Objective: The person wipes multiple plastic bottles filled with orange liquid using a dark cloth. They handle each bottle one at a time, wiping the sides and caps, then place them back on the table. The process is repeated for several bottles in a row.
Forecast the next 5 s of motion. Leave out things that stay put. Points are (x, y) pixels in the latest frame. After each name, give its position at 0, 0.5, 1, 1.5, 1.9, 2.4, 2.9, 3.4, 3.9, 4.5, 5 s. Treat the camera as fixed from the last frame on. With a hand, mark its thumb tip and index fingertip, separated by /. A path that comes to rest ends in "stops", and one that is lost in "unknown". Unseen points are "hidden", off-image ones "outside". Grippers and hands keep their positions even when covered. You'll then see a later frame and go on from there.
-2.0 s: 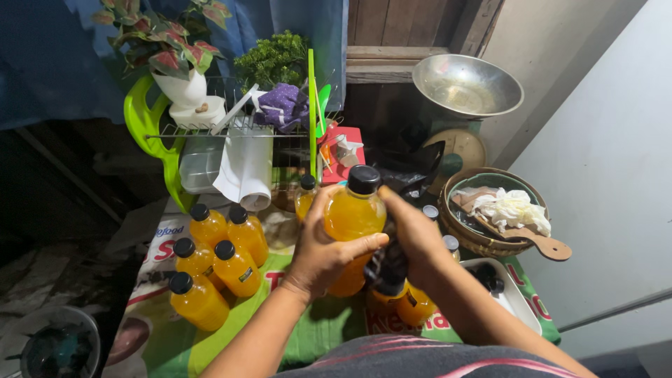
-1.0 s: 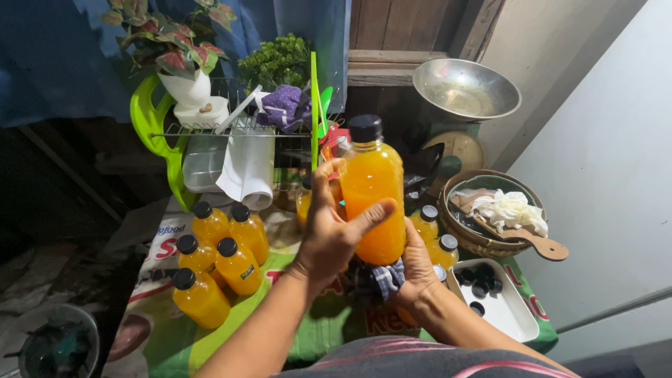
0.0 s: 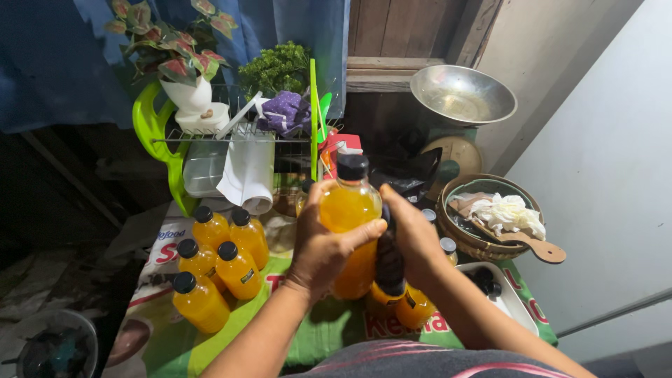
dark checked cloth: (390, 257) (363, 287) (359, 293) (354, 284) (331, 279) (309, 267) (294, 272) (365, 254) (472, 261) (459, 262) (437, 290)
orange juice bottle with black cap: (351, 229) (331, 202) (327, 211) (300, 265) (256, 291) (246, 291) (235, 292) (248, 302) stops
ribbed orange juice bottle with label: (384, 294) (384, 294) (384, 294) (384, 294) (384, 294) (384, 294) (384, 294) (384, 294) (395, 305) (422, 284) (471, 239)
left hand: (381, 226)/(355, 188) (362, 191)/(326, 154) (360, 204)/(323, 166) (323, 267)/(290, 235) (275, 297)/(249, 270) (263, 300)/(238, 269) (250, 296)/(246, 270) (322, 271)/(318, 249) (394, 292)/(397, 282) (420, 262)/(405, 246) (470, 211)/(452, 196)
right hand: (391, 187)/(368, 193) (364, 218)/(336, 231) (350, 230)/(328, 246) (340, 246)/(333, 258) (316, 246)/(315, 258) (296, 233)/(296, 244) (283, 238)/(281, 252) (362, 214)/(361, 219) (473, 219)/(464, 225) (471, 216)/(451, 224) (436, 225)/(411, 238)

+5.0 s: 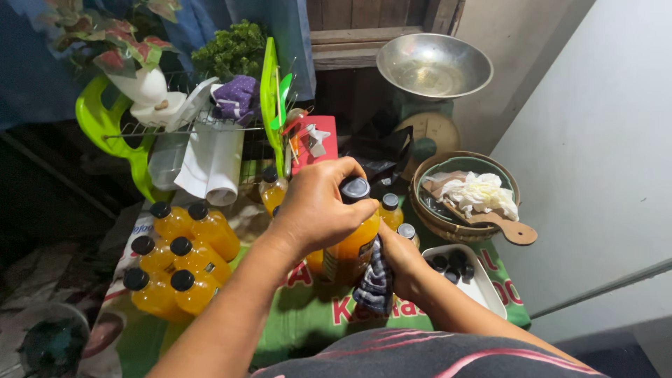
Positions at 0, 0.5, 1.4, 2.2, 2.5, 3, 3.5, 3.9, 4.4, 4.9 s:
dark checked cloth: (375, 281) (355, 284) (353, 269) (300, 282) (301, 254) (303, 286) (290, 298) (270, 303) (280, 263) (245, 220)
ribbed orange juice bottle with label: (350, 236) (321, 219) (251, 227) (154, 258) (138, 279) (139, 264) (94, 248) (105, 228) (122, 232) (118, 254)
left hand: (373, 203)/(358, 187) (341, 172)/(332, 156) (327, 205)/(287, 171) (267, 225)/(252, 194) (269, 240)/(256, 206) (274, 236)/(256, 192) (256, 230)/(240, 178) (212, 195)/(246, 172) (216, 199)/(228, 172) (226, 204)/(245, 188)
right hand: (374, 215)/(351, 230) (366, 212)/(329, 230) (343, 218)/(326, 217) (301, 215)/(282, 224) (306, 187)/(295, 192) (300, 216)/(281, 229) (282, 226)/(263, 240) (289, 226)/(254, 237) (259, 228)/(264, 207) (236, 194)/(245, 173)

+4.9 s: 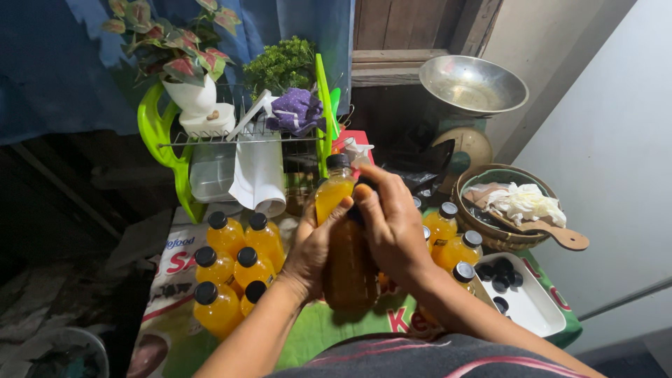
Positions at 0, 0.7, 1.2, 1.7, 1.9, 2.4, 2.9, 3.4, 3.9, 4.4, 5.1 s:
dark checked cloth: (368, 215) (359, 211) (370, 280) (357, 297) (360, 297) (396, 277) (379, 315) (396, 258) (359, 219) (367, 211) (404, 226)
ribbed orange juice bottle with label: (345, 236) (343, 250) (330, 238) (325, 220) (332, 217) (365, 226) (373, 237) (354, 243) (355, 252) (350, 252) (365, 266)
left hand: (345, 199)/(349, 186) (332, 214)/(345, 199) (348, 204)/(312, 186) (347, 186)/(299, 171) (361, 185)/(302, 163) (370, 216)/(342, 166) (375, 218)/(377, 200) (359, 217)/(348, 195) (338, 211)/(342, 205) (338, 206)/(349, 201) (361, 229)/(366, 216)
right hand: (364, 189)/(363, 169) (347, 199)/(351, 181) (365, 213)/(341, 234) (357, 231)/(327, 240) (356, 237)/(336, 223) (394, 210)/(365, 216) (405, 218)/(360, 225) (377, 207)/(366, 199) (347, 209)/(350, 191) (352, 194)/(354, 188) (354, 182)/(354, 181)

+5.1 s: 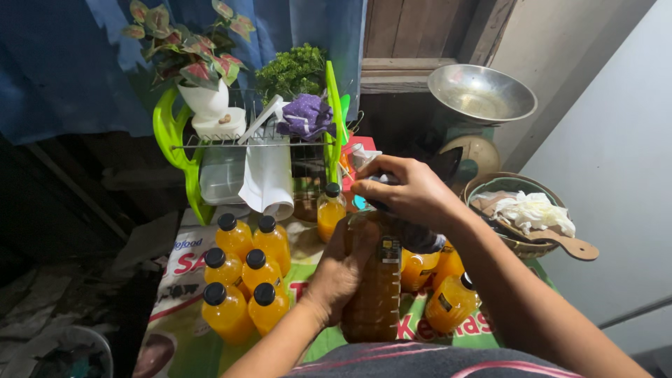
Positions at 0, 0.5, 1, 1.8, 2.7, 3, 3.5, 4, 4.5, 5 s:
dark checked cloth: (412, 229) (395, 262) (358, 205) (366, 314) (407, 256) (398, 256) (403, 236) (389, 237) (395, 234) (361, 303)
ribbed orange juice bottle with label: (373, 268) (359, 257) (342, 235) (351, 223) (372, 216) (361, 225) (362, 232) (347, 226) (352, 233) (346, 207)
left hand: (370, 230)/(374, 219) (355, 217)/(356, 204) (336, 196)/(333, 187) (338, 186)/(348, 173) (366, 188)/(339, 161) (385, 209)/(359, 187) (359, 206)/(366, 191) (350, 211)/(359, 188) (363, 246)/(360, 199) (372, 220)/(344, 174)
right hand: (364, 185)/(363, 184) (383, 193)/(366, 208) (351, 209)/(365, 177) (354, 238)/(328, 257) (392, 203)/(378, 195) (382, 181)/(377, 179) (388, 160)/(366, 178) (361, 181)/(363, 173) (394, 150)/(362, 172) (355, 234)/(330, 248)

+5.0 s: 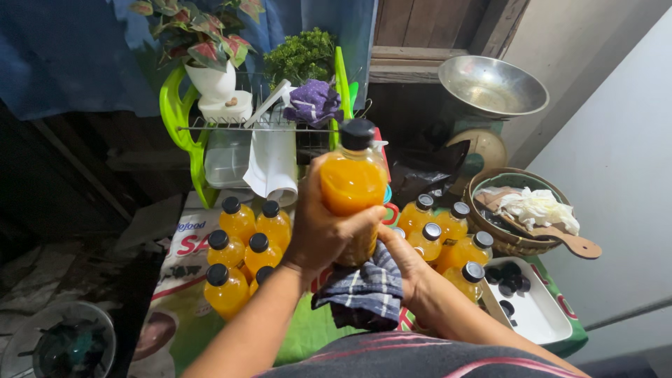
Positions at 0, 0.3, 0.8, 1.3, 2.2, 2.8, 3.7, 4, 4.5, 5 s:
dark checked cloth: (364, 291) (377, 292) (384, 272) (351, 271) (327, 259) (382, 267) (474, 220) (486, 235) (484, 243) (451, 258)
ribbed orange juice bottle with label: (354, 194) (374, 223) (343, 253) (323, 256) (303, 241) (313, 238) stops
ribbed orange juice bottle with label: (394, 237) (394, 237) (394, 237) (394, 237) (394, 237) (396, 240) (399, 244) (384, 255) (383, 263) (413, 269)
left hand: (381, 209)/(354, 160) (389, 245)/(366, 192) (359, 273)/(328, 238) (337, 278)/(305, 232) (292, 289)/(280, 251) (333, 265)/(323, 232) (424, 240)/(415, 218) (407, 261)/(405, 231) (395, 247)/(390, 232) (411, 206)/(408, 208)
right hand: (361, 222)/(335, 236) (361, 233)/(351, 241) (348, 234)/(350, 217) (317, 245)/(322, 225) (299, 229)/(297, 207) (385, 218)/(377, 226) (477, 209)/(477, 198) (493, 217)/(490, 212) (493, 223)/(487, 217) (446, 234)/(428, 240)

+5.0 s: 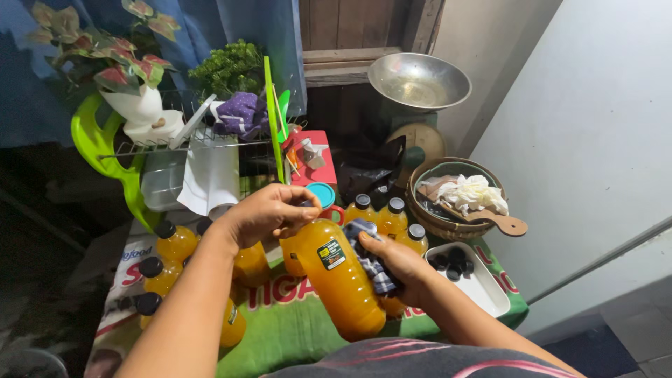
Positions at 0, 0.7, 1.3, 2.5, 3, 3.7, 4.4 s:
dark checked cloth: (371, 257) (357, 250) (310, 205) (351, 228) (350, 214) (364, 263) (356, 202)
ribbed orange juice bottle with label: (338, 273) (327, 267) (323, 252) (323, 236) (326, 236) (327, 217) (340, 239)
left hand: (316, 214)/(317, 216) (303, 202)/(321, 216) (289, 181)/(316, 193) (290, 173)/(314, 186) (292, 173)/(321, 181) (322, 172)/(321, 172) (331, 180)/(335, 186)
right hand: (361, 235)/(351, 242) (339, 242)/(329, 227) (310, 233)/(307, 203) (339, 202)/(339, 194) (339, 185)/(333, 182) (353, 212)/(334, 225) (346, 183)/(348, 168)

